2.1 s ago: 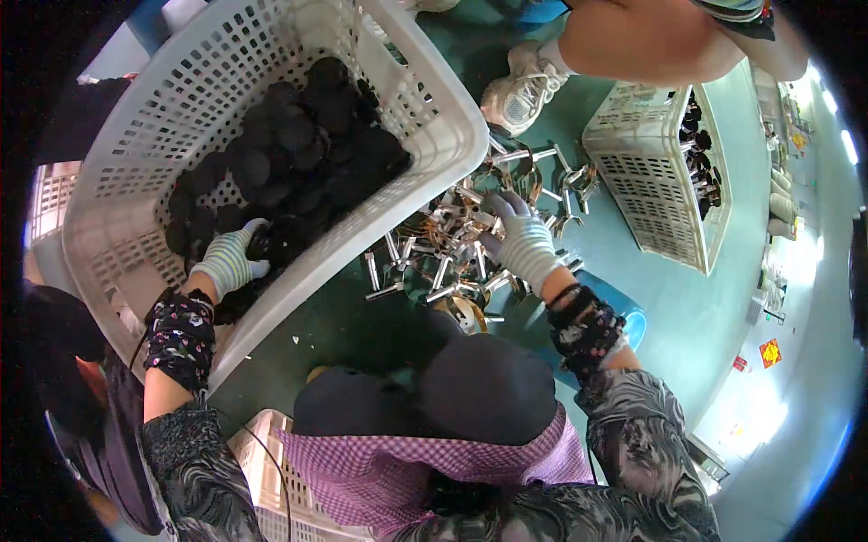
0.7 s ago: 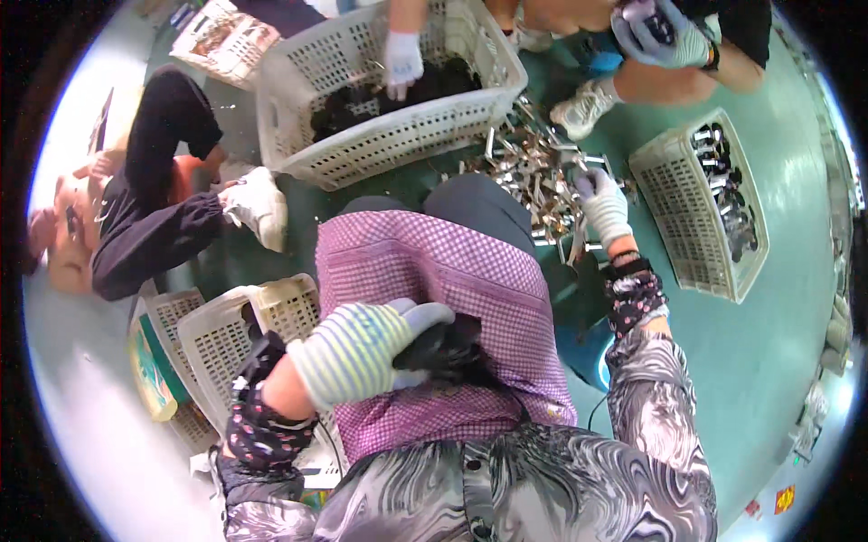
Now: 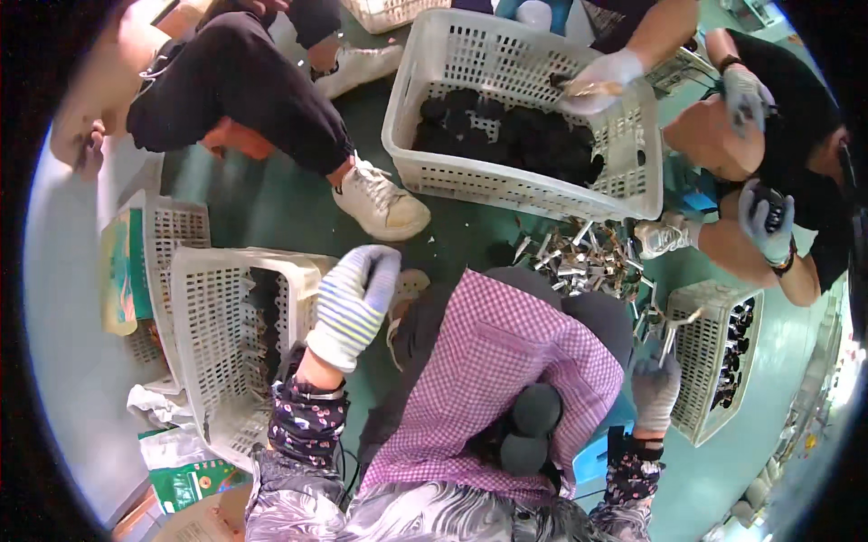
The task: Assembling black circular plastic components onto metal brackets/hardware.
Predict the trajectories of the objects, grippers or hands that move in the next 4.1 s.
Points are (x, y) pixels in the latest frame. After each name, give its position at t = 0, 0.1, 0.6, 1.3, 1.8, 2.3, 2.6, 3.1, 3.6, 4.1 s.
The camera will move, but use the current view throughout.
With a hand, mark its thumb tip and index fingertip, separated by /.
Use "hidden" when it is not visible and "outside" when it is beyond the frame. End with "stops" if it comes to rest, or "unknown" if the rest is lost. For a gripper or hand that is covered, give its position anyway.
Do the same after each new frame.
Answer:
black plastic disc: hidden hidden hidden hidden (410, 251) (458, 380) (472, 399) (475, 416) (495, 429) (637, 363)
copper-colored metal bracket: (673, 332) (669, 335) (680, 357) (694, 371) (690, 385) (539, 480) (509, 487) (496, 448) (501, 439) (601, 379)
left hand: (398, 266)/(403, 260) (411, 278)/(405, 275) (438, 289)/(441, 278) (499, 268)/(501, 260) (420, 259)/(424, 201) (389, 326)/(494, 310) (414, 349)/(506, 332) (428, 372)/(526, 379) (472, 406)/(531, 401) (534, 444)/(557, 395)
right hand: (663, 352)/(662, 338) (667, 356)/(671, 341) (687, 369)/(681, 358) (685, 381)/(688, 365) (710, 373)/(717, 352) (591, 531)/(519, 496) (547, 522)/(490, 493) (522, 453)/(486, 478) (517, 436)/(492, 474) (627, 436)/(581, 376)

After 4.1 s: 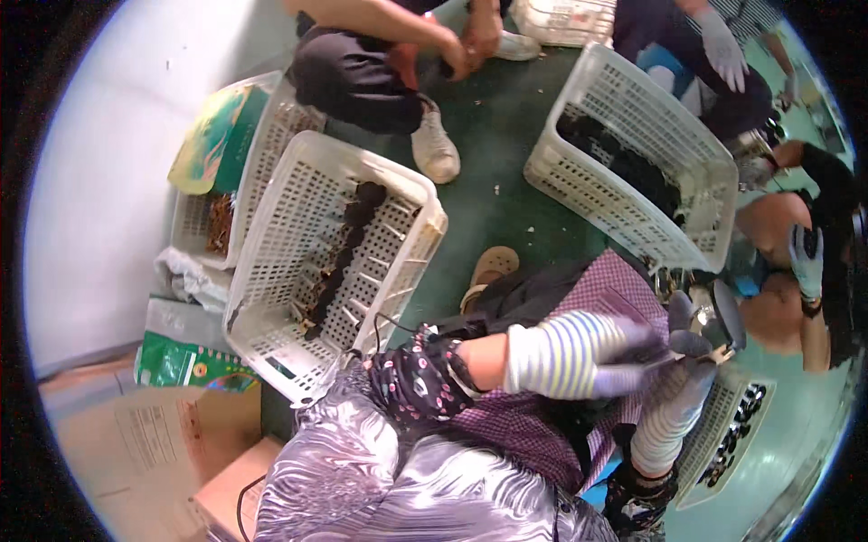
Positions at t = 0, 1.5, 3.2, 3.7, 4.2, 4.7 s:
black plastic disc: hidden hidden hidden (649, 361) (666, 392) (643, 324)
copper-colored metal bracket: hidden hidden (656, 338) (709, 349) (639, 415) (665, 444)
left hand: (644, 375)/(660, 344) (381, 240)/(387, 231) (567, 416)/(600, 383) (674, 382)/(637, 331) (685, 400)/(676, 373) (645, 274)/(674, 298)
right hand: (718, 369)/(683, 328) (686, 295)/(684, 263) (655, 338)/(658, 340) (719, 386)/(721, 369) (629, 424)/(679, 386) (666, 492)/(635, 431)

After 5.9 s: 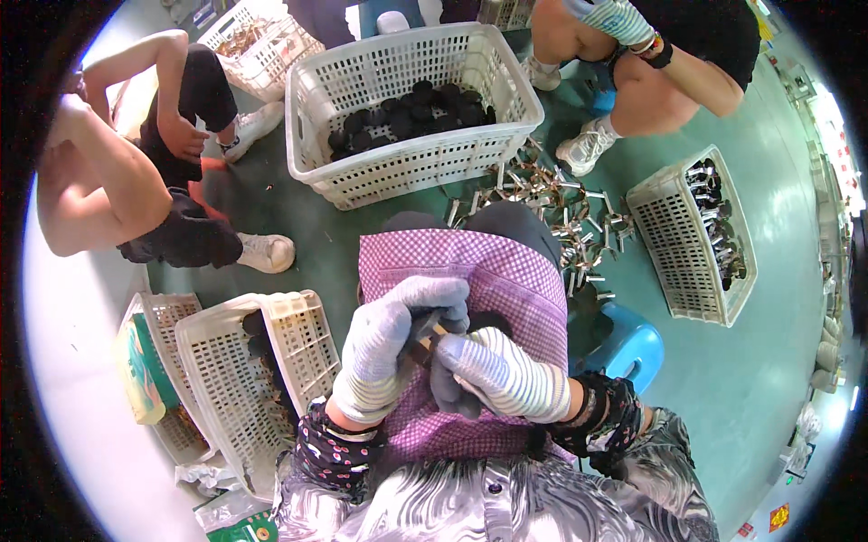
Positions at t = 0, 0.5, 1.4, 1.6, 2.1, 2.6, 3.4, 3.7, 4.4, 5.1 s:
black plastic disc: (426, 329) (534, 207) (311, 329) hidden hidden hidden hidden hidden hidden hidden
copper-colored metal bracket: (439, 346) (501, 232) (304, 349) (313, 351) hidden hidden hidden hidden hidden hidden
black plastic disc: hidden hidden hidden hidden hidden hidden hidden hidden (473, 323) (454, 321)
copper-colored metal bracket: hidden hidden hidden hidden hidden (536, 211) (594, 182) (462, 244) (595, 280) (545, 320)
left hand: (398, 315)/(461, 295) (438, 294)/(450, 259) (295, 345)/(290, 333) (302, 343)/(301, 339) (293, 354)/(291, 338) (214, 332)/(206, 319) (396, 284)/(401, 234) (399, 311)/(390, 254) (432, 383)/(446, 339) (483, 333)/(466, 282)
right hand: (453, 334)/(456, 401) (526, 286)/(483, 270) (466, 150)/(462, 119) (458, 155)/(463, 126) (575, 131)/(573, 125) (537, 210)/(544, 207) (599, 198)/(603, 178) (518, 300)/(512, 247) (572, 318)/(569, 300) (539, 360)/(523, 344)

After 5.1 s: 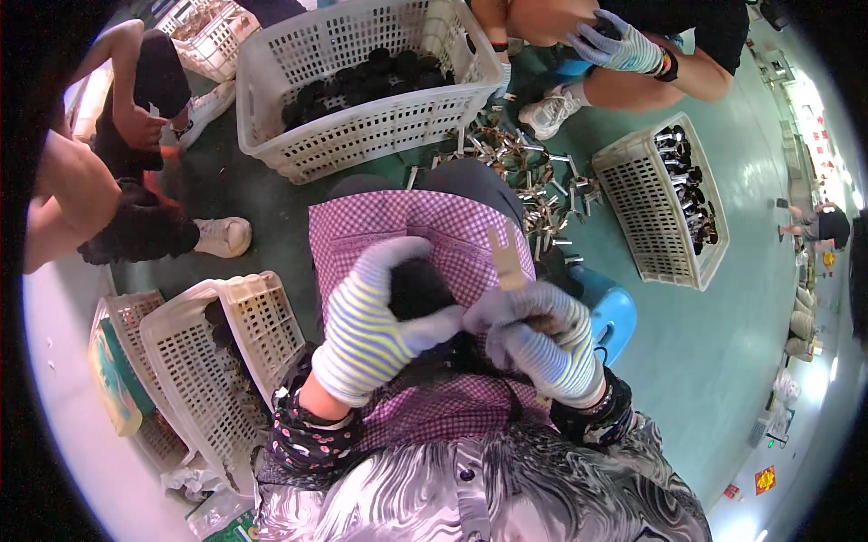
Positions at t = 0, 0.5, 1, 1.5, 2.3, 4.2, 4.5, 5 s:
black plastic disc: (418, 290) (361, 283) (356, 285) (393, 312) (473, 290) hidden hidden hidden
copper-colored metal bracket: (518, 285) (426, 342) (404, 335) (404, 331) (419, 325) hidden hidden hidden
left hand: (450, 302)/(428, 246) (354, 270)/(360, 245) (282, 253)/(389, 236) (359, 287)/(421, 285) (428, 334)/(439, 286) (226, 336)/(219, 326) (193, 313)/(183, 301) (411, 363)/(430, 326)
right hand: (513, 329)/(495, 311) (441, 385)/(418, 370) (429, 349)/(420, 381) (414, 331)/(419, 383) (441, 353)/(424, 250) (522, 99)/(508, 82) (556, 159)/(552, 154) (483, 172)/(490, 167)

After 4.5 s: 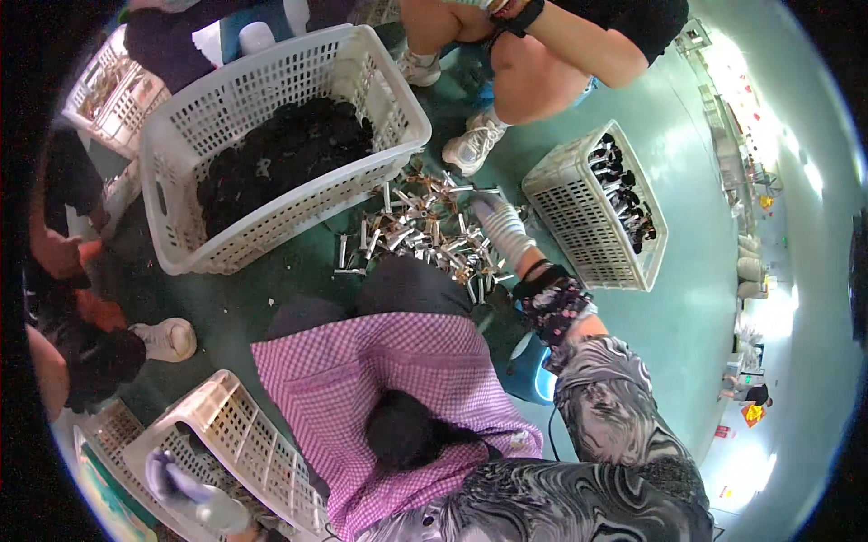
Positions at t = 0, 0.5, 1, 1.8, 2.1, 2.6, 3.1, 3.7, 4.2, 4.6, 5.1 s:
black plastic disc: hidden hidden hidden hidden hidden hidden hidden (402, 427) (352, 460) (411, 479) (400, 470)
copper-colored metal bracket: hidden (399, 218) (449, 221) (442, 460) (444, 480) (496, 405) (479, 410) (470, 407) (453, 503) (493, 483) (471, 457)
left hand: (176, 469)/(160, 458) (393, 466)/(399, 433) (389, 469)/(405, 448) (344, 446)/(339, 404) (348, 453)/(331, 441) (415, 467)/(410, 411) (413, 459)/(420, 424) (426, 467)/(431, 430) (267, 467)/(343, 409) (447, 505)/(424, 437) (424, 490)/(406, 432)
right hand: (475, 202)/(470, 196) (400, 225)/(405, 216) (474, 223)/(472, 221) (482, 475)/(417, 430) (466, 496)/(412, 450) (490, 432)/(483, 425) (474, 435)/(459, 430) (466, 434)/(449, 428) (512, 528)/(450, 514) (546, 518)/(484, 499) (523, 489)/(458, 464)

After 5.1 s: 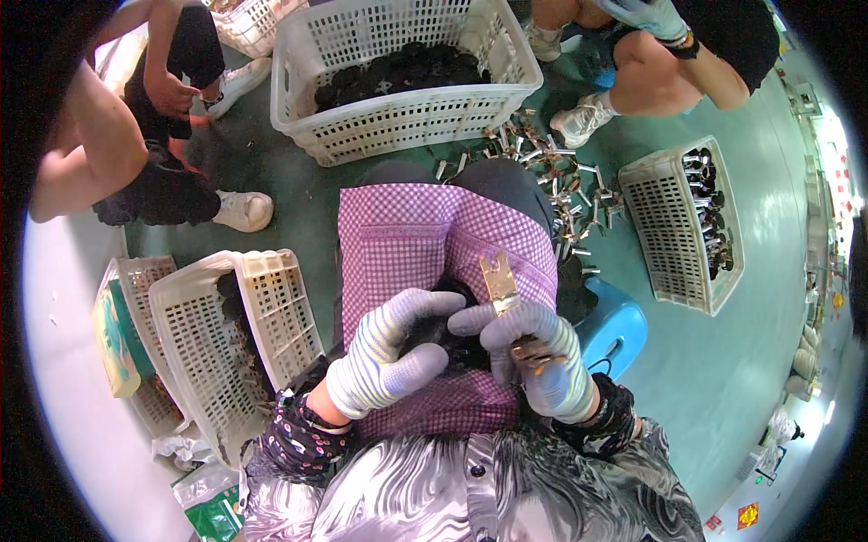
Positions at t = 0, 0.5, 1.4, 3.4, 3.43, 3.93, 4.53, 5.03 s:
black plastic disc: (431, 335) (385, 289) (384, 286) (201, 290) (194, 304) (269, 343) (261, 327) hidden
copper-colored metal bracket: (515, 322) (473, 364) (445, 356) (233, 293) (223, 301) (258, 347) (250, 337) hidden
left hand: (446, 359)/(455, 305) (328, 242)/(421, 241) (320, 257)/(409, 229) (250, 283)/(255, 265) (225, 281)/(234, 264) (251, 350)/(251, 346) (250, 349)/(239, 332) (199, 321)/(193, 314)
right hand: (557, 375)/(496, 339) (540, 410)/(460, 393) (511, 368)/(436, 397) (391, 301)/(371, 207) (392, 282)/(379, 193) (343, 222)/(347, 179) (336, 210)/(351, 175) (579, 95)/(573, 84)

